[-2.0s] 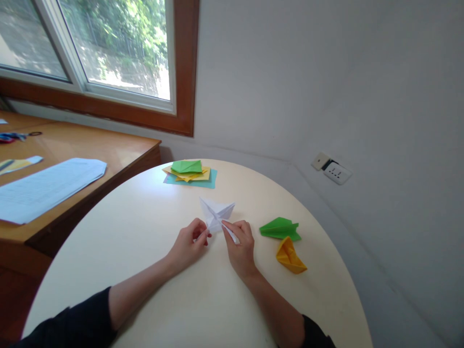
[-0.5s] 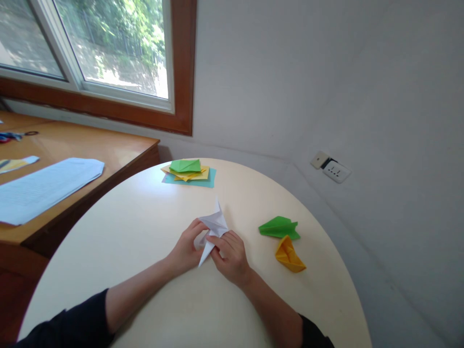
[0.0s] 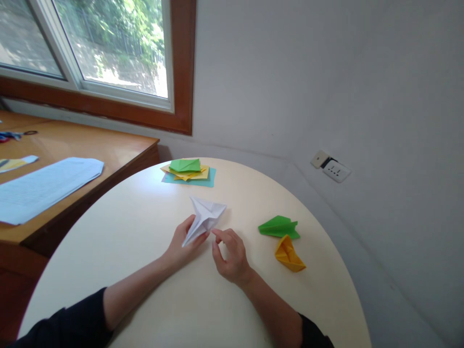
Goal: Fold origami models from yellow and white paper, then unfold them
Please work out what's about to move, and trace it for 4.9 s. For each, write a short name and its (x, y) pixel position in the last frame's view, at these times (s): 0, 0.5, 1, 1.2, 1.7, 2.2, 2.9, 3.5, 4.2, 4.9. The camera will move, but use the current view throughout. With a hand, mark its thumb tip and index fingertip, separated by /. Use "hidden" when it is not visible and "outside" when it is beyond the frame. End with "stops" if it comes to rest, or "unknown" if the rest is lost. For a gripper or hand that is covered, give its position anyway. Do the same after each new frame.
white origami paper: (204, 217) (205, 230) (205, 233) (205, 233) (206, 231) (206, 233) (206, 232) (203, 226) (195, 222) (191, 231)
left hand: (210, 234)/(205, 227) (204, 226)/(208, 219) (205, 222)/(208, 220) (199, 218)/(206, 219) (192, 211)/(210, 216) (189, 209)/(210, 212) (198, 220)/(208, 211) (195, 219)/(199, 207) (182, 203)/(188, 201) (184, 208)/(184, 211)
right hand: (217, 244)/(211, 229) (222, 230)/(217, 215) (222, 232)/(212, 222) (224, 233)/(214, 224) (222, 233)/(213, 227) (219, 235)/(210, 230) (214, 235)/(210, 228) (229, 223)/(232, 211) (210, 241)/(214, 222) (215, 239)/(211, 233)

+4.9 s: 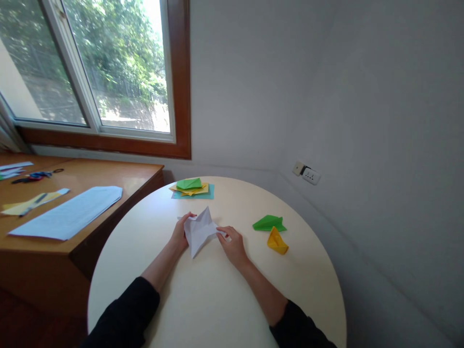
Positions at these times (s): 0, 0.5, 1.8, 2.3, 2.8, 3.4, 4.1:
white origami paper: (201, 230) (210, 220) (213, 233) (214, 231) (215, 231) (217, 228) (217, 235)
left hand: (193, 213)/(194, 216) (200, 221)/(200, 209) (209, 224)/(207, 231) (208, 224)/(212, 225) (211, 227)/(212, 223) (210, 230)/(212, 230) (212, 228)/(215, 231)
right hand: (219, 233)/(216, 229) (227, 225)/(228, 225) (223, 231)/(221, 228) (223, 228)/(220, 227) (222, 234)/(226, 217) (224, 231)/(224, 222) (225, 233)/(223, 233)

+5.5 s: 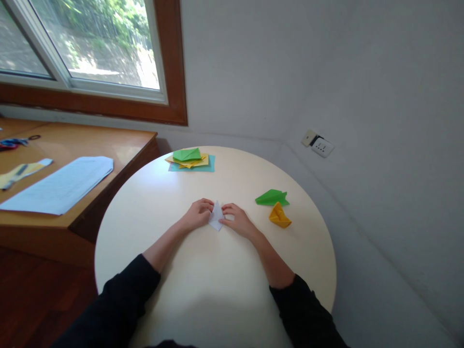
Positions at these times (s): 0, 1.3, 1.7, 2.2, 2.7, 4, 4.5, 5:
white origami paper: (217, 217) (219, 217) (220, 216) (219, 213) (223, 205) (222, 210) stops
left hand: (207, 213)/(214, 214) (214, 226)/(218, 219) (216, 224)/(219, 217) (217, 218)/(219, 213) (217, 208)/(219, 209) (218, 207)/(220, 208) (219, 208)/(216, 207) (215, 205)/(212, 201)
right hand: (220, 221)/(220, 218) (223, 224)/(220, 222) (222, 225)/(220, 220) (221, 218)/(219, 217) (225, 210)/(224, 210) (227, 207)/(226, 208) (226, 209)/(229, 204) (229, 212)/(224, 208)

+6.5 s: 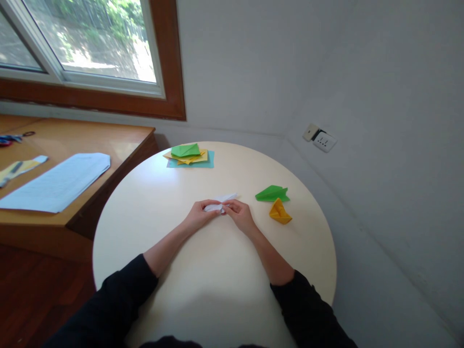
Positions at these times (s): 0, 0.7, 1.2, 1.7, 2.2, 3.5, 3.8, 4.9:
left hand: (222, 211)/(222, 204) (222, 210)/(220, 205) (222, 211)/(217, 196) (222, 211)/(215, 202) (222, 211)/(215, 203) (217, 205)/(211, 204) (216, 204)/(212, 204) (220, 206)/(213, 204)

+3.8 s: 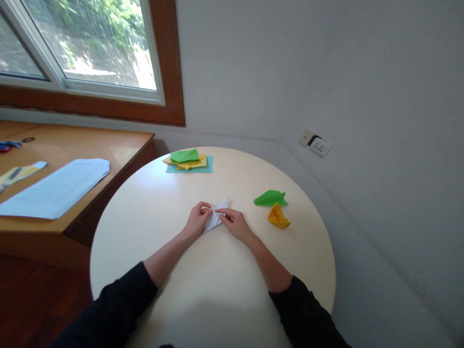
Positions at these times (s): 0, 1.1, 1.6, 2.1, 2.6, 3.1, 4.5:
left hand: (215, 209)/(211, 209) (219, 212)/(212, 209) (221, 214)/(214, 205) (221, 215)/(221, 212) (221, 213)/(217, 217) (220, 215)/(216, 211) (214, 212)/(214, 203)
right hand: (220, 216)/(214, 211) (221, 215)/(218, 211) (222, 212)/(228, 203) (219, 214)/(219, 213) (219, 213)/(218, 211) (220, 213)/(217, 212) (219, 215)/(214, 213)

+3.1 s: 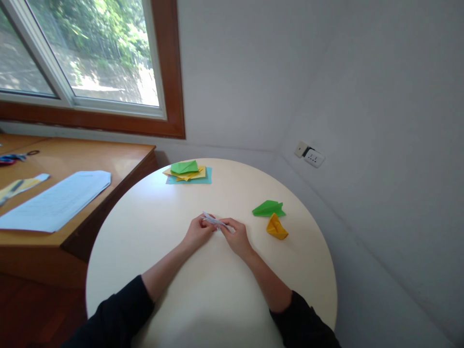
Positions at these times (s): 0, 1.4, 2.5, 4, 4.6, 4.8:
right hand: (219, 224)/(216, 223) (218, 226)/(213, 224) (229, 216)/(228, 210) (222, 222)/(222, 218) stops

